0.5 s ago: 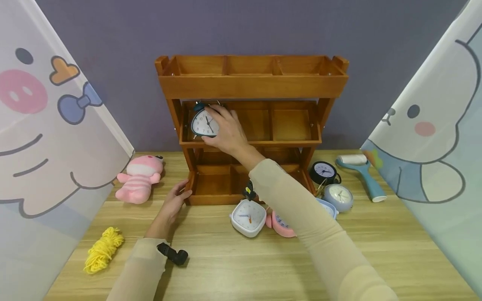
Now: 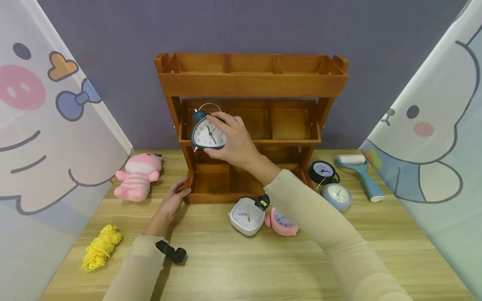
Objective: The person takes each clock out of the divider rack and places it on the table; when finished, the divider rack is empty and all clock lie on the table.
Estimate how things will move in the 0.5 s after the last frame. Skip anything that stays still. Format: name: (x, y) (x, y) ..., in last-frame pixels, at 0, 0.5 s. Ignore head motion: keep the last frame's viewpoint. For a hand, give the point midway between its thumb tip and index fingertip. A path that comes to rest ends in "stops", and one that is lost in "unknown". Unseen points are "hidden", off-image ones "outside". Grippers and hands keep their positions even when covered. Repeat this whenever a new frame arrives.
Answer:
teal twin-bell alarm clock: (209, 134) (213, 172)
right hand: (202, 133) (206, 177)

